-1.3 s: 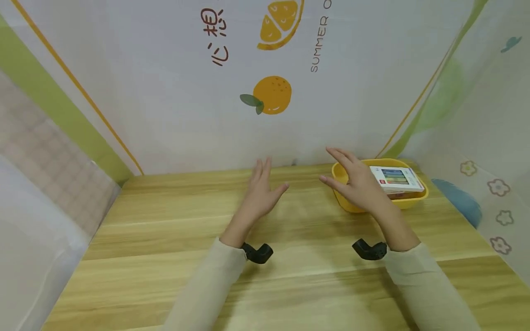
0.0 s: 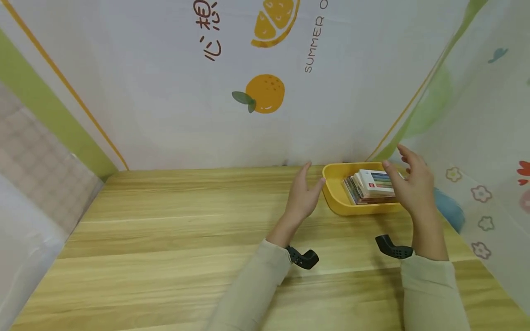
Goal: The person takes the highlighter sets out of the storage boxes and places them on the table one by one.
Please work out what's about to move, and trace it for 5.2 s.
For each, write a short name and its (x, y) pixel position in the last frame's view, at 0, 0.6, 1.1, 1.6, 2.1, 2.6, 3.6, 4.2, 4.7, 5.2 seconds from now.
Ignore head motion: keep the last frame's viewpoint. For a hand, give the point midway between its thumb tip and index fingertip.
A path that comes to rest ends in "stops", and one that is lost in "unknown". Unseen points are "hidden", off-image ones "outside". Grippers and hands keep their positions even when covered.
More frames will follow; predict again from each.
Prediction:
left hand: (314, 169) (319, 176) (324, 184) (328, 188) (330, 188) (331, 189) (328, 185) (328, 179) (325, 181) (317, 181)
right hand: (389, 153) (394, 160) (403, 166) (406, 174) (402, 177) (404, 177) (404, 180) (404, 179) (403, 179) (394, 177)

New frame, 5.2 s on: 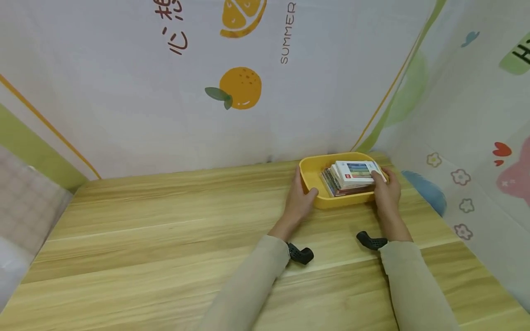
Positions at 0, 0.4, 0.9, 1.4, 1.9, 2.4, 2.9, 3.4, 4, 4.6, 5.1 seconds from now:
yellow plastic storage box: (343, 180) (337, 181) (328, 181) (322, 182) (314, 183) (306, 186) (300, 187) (290, 190) (280, 194) (265, 199) (259, 205)
white pack of multicolored highlighters: (359, 171) (353, 171) (344, 172) (338, 173) (330, 174) (322, 175) (316, 177) (305, 180) (295, 184) (283, 191) (277, 196)
right hand: (378, 168) (372, 168) (363, 169) (357, 169) (349, 171) (340, 173) (334, 174) (324, 178) (314, 182) (301, 189) (295, 195)

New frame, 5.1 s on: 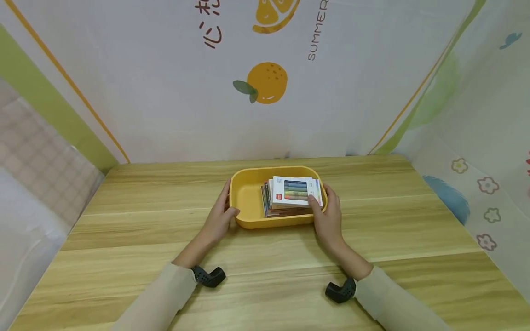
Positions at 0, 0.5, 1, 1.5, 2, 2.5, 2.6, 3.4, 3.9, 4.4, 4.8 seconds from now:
left hand: (229, 194) (226, 197) (223, 200) (223, 200) (223, 200) (224, 198) (223, 196) (279, 182) (286, 189) (293, 196) (292, 198)
right hand: (314, 191) (312, 193) (309, 196) (308, 194) (304, 194) (305, 195) stops

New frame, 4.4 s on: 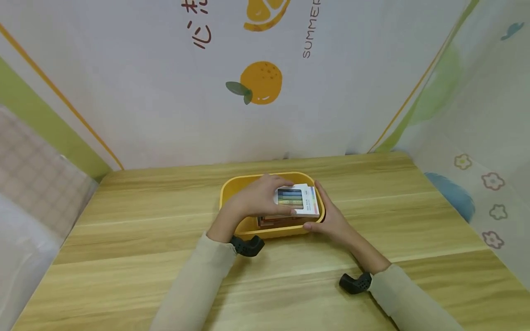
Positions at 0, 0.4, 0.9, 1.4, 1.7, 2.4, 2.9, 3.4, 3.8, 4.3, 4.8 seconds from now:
white pack of multicolored highlighters: (290, 200) (290, 200) (289, 199) (284, 198) (283, 197) (278, 193) (277, 194) (277, 194) (275, 194) (271, 193) (270, 193)
left hand: (291, 198) (290, 201) (288, 201) (284, 199) (283, 199) (277, 195) (275, 190) (275, 190) (272, 189) (268, 190) (267, 190)

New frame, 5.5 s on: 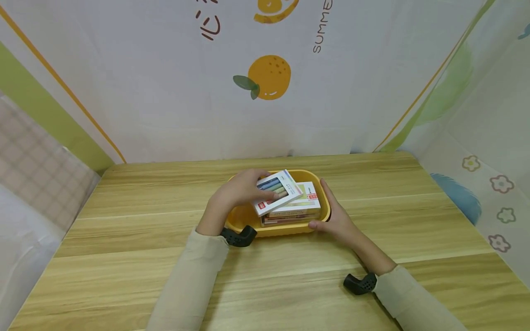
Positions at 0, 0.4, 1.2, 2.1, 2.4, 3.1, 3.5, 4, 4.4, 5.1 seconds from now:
white pack of multicolored highlighters: (274, 190) (273, 190) (277, 194) (275, 194) (269, 193) (265, 185) (260, 181) (250, 176) (230, 173) (218, 169)
left hand: (272, 190) (271, 186) (273, 184) (273, 181) (267, 180) (259, 174) (253, 169) (242, 164) (222, 160) (206, 156)

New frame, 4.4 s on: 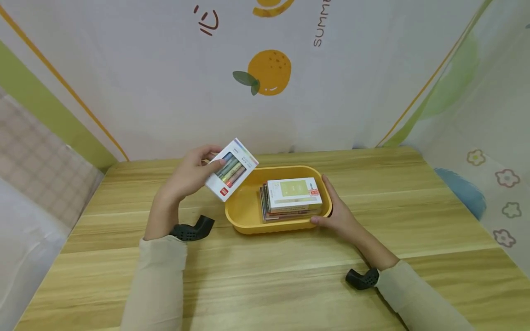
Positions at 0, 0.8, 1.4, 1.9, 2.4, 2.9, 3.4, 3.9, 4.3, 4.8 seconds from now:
white pack of multicolored highlighters: (231, 170) (218, 166) (214, 165) (211, 166) (208, 167) (203, 167) (201, 168) (202, 169) stops
left hand: (222, 157) (206, 153) (201, 152) (200, 153) (196, 154) (190, 155) (188, 156) (189, 157) stops

